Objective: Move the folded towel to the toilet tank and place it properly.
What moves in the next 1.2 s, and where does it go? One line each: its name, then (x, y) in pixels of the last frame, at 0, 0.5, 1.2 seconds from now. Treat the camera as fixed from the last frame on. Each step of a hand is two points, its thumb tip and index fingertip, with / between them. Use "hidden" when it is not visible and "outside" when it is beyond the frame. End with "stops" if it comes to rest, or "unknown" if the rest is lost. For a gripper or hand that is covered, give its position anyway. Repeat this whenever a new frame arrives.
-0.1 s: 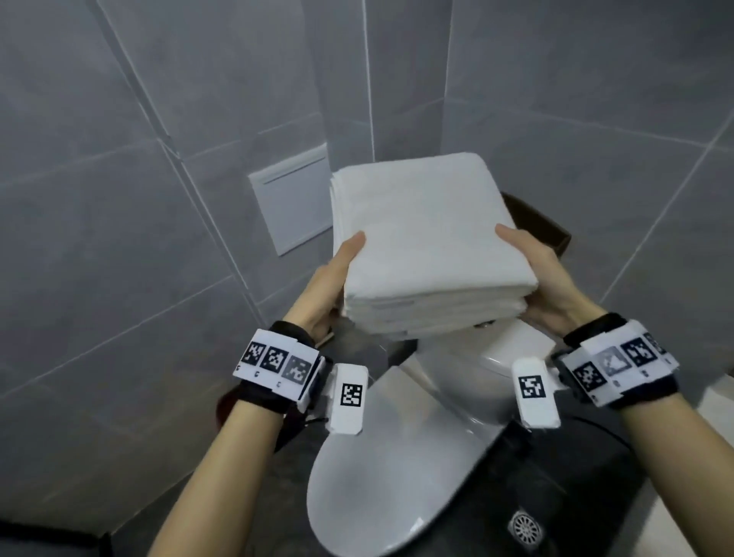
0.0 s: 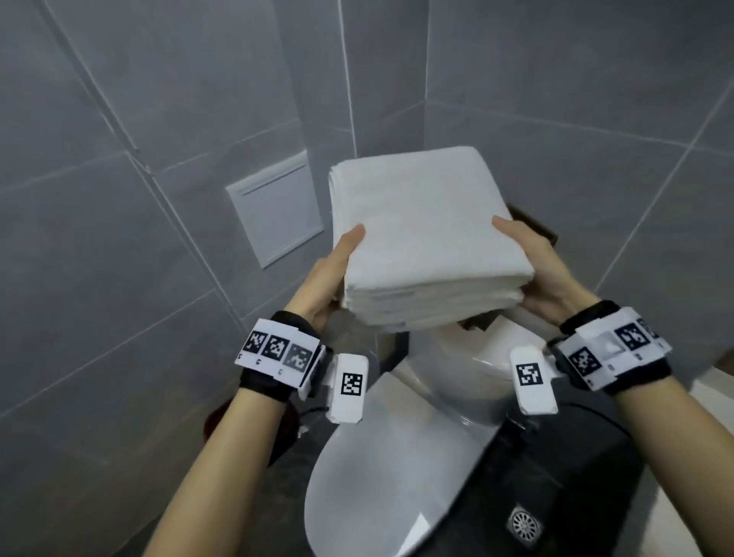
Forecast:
stack of folded white towels: (427, 237) (474, 193) (451, 223)
left hand: (369, 227)/(380, 245) (431, 193)/(431, 212) (427, 221)/(425, 236)
right hand: (492, 220)/(466, 224) (525, 166)/(511, 175) (475, 193)/(475, 199)

